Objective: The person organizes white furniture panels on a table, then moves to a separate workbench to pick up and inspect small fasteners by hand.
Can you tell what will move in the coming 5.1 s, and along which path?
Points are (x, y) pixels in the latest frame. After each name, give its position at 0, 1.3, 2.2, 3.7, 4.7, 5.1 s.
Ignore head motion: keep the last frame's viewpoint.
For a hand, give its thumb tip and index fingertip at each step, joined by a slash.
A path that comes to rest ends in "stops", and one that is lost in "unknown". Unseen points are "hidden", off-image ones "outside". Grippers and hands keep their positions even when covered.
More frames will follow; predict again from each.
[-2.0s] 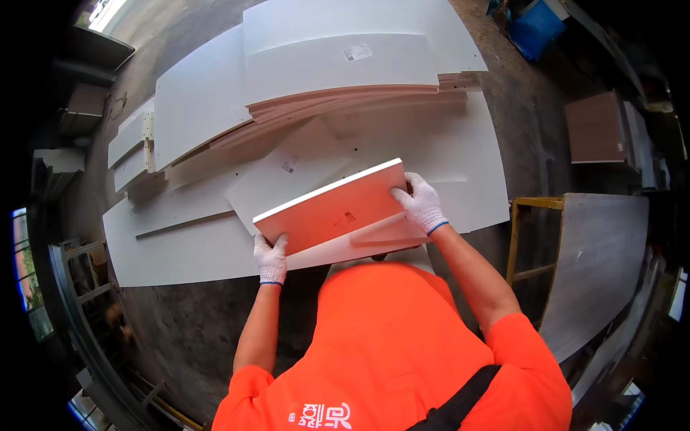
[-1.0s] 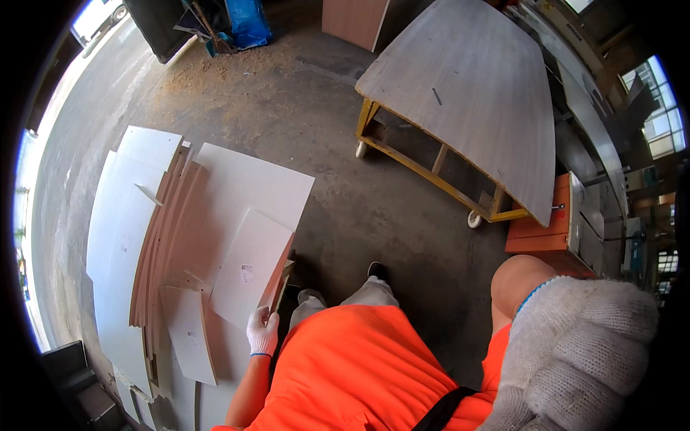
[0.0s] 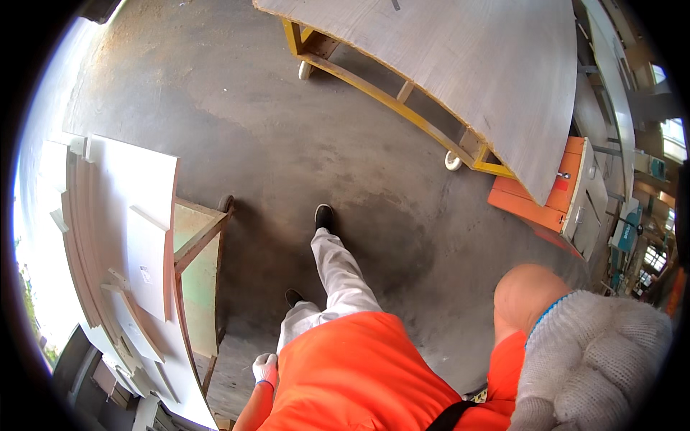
small white labeled panel: (149, 264) (163, 254) (164, 300) (174, 284) (169, 292) (164, 295)
small white labeled panel: (133, 323) (133, 323) (133, 323) (178, 302) hidden hidden
small white panel: (161, 274) (161, 274) hidden (167, 304) hidden hidden
medium oblong white panel: (72, 264) (72, 264) (72, 264) (72, 264) (72, 269) (74, 306)
left hand: (273, 355)/(273, 354) (172, 296)/(170, 294) (183, 335)/(192, 334) (186, 323)/(178, 319) (183, 328)/(188, 328) (172, 327)/(174, 330)
right hand: outside (176, 220)/(175, 182) (147, 265)/(146, 229) (178, 252)/(160, 238) (75, 184)/(86, 179) (95, 237)/(97, 235)

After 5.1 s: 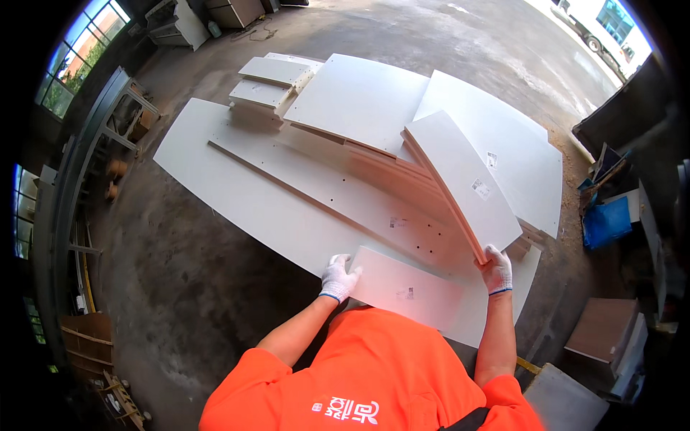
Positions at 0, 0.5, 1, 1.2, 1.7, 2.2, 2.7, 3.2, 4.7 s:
medium oblong white panel: (465, 183) (450, 270) (493, 287) (505, 290) (477, 260) (455, 248) (455, 248) hidden hidden
long narrow white drilled panel: (318, 192) (318, 192) (318, 192) (330, 189) (298, 180) (286, 178) (279, 180) stops
large white panel with mid-edge label: (496, 145) (496, 145) (496, 145) (496, 145) (496, 145) (494, 152) (475, 154) (475, 196) (438, 230)
left hand: (360, 268)/(347, 256) (396, 224)/(392, 225) (404, 238)/(399, 212) (372, 235)/(391, 200) (327, 216)/(346, 182) (326, 225)/(332, 197) (386, 164)/(379, 166) (407, 221)/(411, 226) (356, 231)/(339, 220)
right hand: (490, 247)/(488, 250) (484, 330)/(481, 319) (526, 330)/(524, 324) (537, 331)/(536, 326) (513, 291)/(515, 286) (531, 227)/(534, 230) (497, 242)/(496, 242) (510, 239)/(534, 241) (435, 179)/(462, 157)

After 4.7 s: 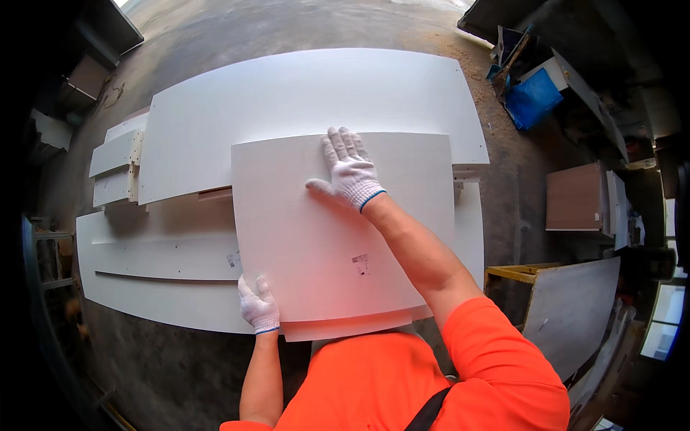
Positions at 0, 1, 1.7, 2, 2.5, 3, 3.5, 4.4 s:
large white panel with mid-edge label: (345, 226) (340, 221) (329, 220) (331, 223) (345, 219) (345, 228) (347, 230) (264, 229)
left hand: (264, 277)/(244, 273) (263, 176)/(235, 171) (266, 176)/(240, 171) (264, 176)/(238, 170) (239, 187)/(230, 176) (263, 241)/(236, 227) (256, 281)/(253, 275) (169, 292)/(183, 276)
right hand: (310, 178)/(331, 130) (404, 143)/(408, 132) (260, 139)/(264, 140) (260, 139)/(264, 139) (274, 177)/(284, 136) (437, 235)/(462, 220) (438, 267)/(456, 257) (358, 270)/(369, 244)

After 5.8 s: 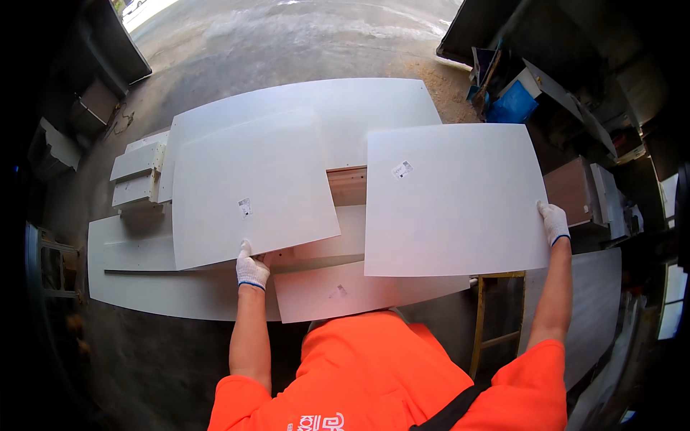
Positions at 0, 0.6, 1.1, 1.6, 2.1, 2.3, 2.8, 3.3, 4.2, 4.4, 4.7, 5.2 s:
large white panel with mid-edge label: (250, 185) (252, 170) (252, 170) (252, 170) (252, 170) (252, 170) (252, 170) (252, 170) (253, 185) (257, 185) (257, 178) (279, 139)
large white panel with corner label: (456, 199) (424, 221) (347, 243) (337, 243) (337, 245) (336, 245) (341, 246) (393, 244) (419, 184) (419, 161) (414, 137) (414, 137)
left hand: (242, 239)/(250, 235) (332, 229)/(339, 241) (259, 299)/(270, 304) (262, 306)/(270, 316) (262, 289)/(266, 300) (261, 291)/(265, 302) (252, 277)/(262, 289) (290, 239)/(291, 254) (234, 250)/(242, 247) (240, 248)/(248, 248) (225, 226)/(231, 225) (255, 202)/(258, 204)
right hand: (538, 203)/(535, 210) (495, 254)/(490, 262) (441, 251)/(437, 266) (423, 208)/(428, 200) (342, 176)/(338, 177) (368, 174)/(366, 174) (428, 255)/(426, 272) (471, 275)/(458, 281) (471, 240)/(455, 244) (453, 217)/(438, 218) (426, 201)/(415, 204) (476, 296)/(473, 296)

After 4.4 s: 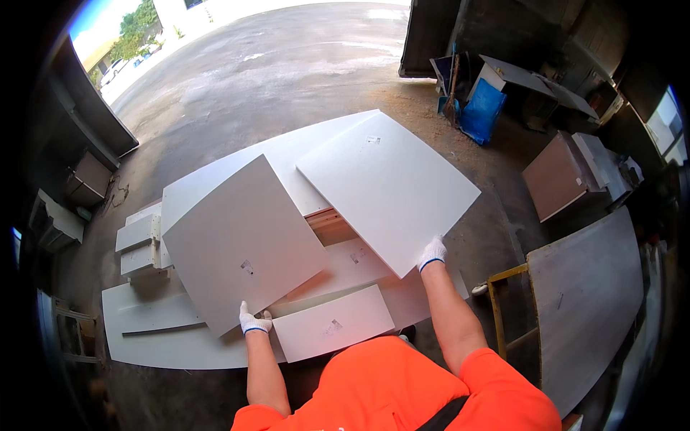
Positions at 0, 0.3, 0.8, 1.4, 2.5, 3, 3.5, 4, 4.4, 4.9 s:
large white panel with mid-edge label: (243, 242) (242, 236) (252, 198) stops
large white panel with corner label: (390, 187) (376, 167) (376, 167) (376, 167) (376, 167) (376, 167) (376, 167) (376, 167) (372, 164) (363, 172)
small flat metal blade: (562, 302) (562, 302) (562, 302) (562, 302) (557, 298) (556, 302) (529, 298) (538, 200) (483, 135) (385, 99)
left hand: (241, 302)/(249, 301) (224, 283)/(230, 282) (246, 258)/(251, 260) (418, 284)/(413, 282) (471, 232)/(469, 236) (475, 213)/(474, 214) (488, 221)/(487, 222) (498, 201)/(493, 201) (399, 204)/(400, 206) (420, 222)/(424, 227)
right hand: (437, 232)/(424, 237) (401, 224)/(393, 230) (478, 302)/(475, 303) (533, 298)/(544, 299) (534, 300)/(540, 305) (548, 316)/(546, 318) (513, 316)/(517, 313) (525, 221)/(524, 213) (477, 149)/(474, 147) (382, 105)/(379, 105)

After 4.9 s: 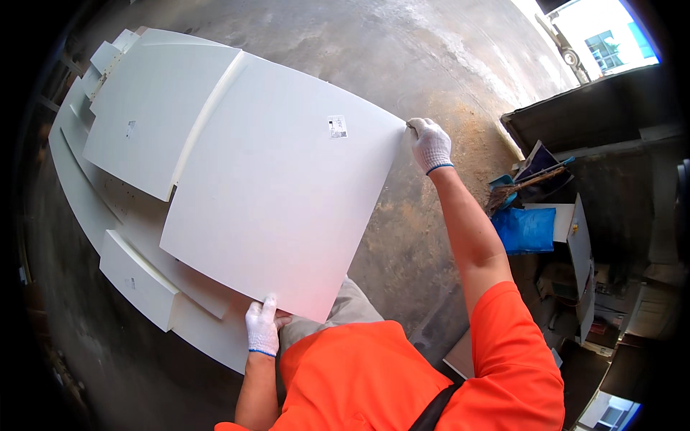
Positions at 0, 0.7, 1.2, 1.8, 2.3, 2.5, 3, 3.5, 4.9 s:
small flat metal blade: (410, 126) (366, 211) (382, 190) (351, 257) (340, 281) (396, 155) (371, 200) (382, 177) (359, 242)
left hand: (271, 294)/(275, 299) (274, 287)/(279, 291) (273, 289)/(278, 294) (272, 290)/(278, 296) (272, 288)/(277, 294) (272, 290)/(276, 295) (280, 290)/(288, 292) (284, 290)/(292, 293) (287, 287)/(296, 292)
right hand: (413, 128)/(411, 124) (371, 221)/(370, 215) (386, 198)/(385, 192) (358, 265)/(354, 259) (351, 284)/(346, 278) (399, 159)/(400, 155) (375, 210)/(375, 204) (389, 187)/(386, 180) (365, 256)/(362, 249)

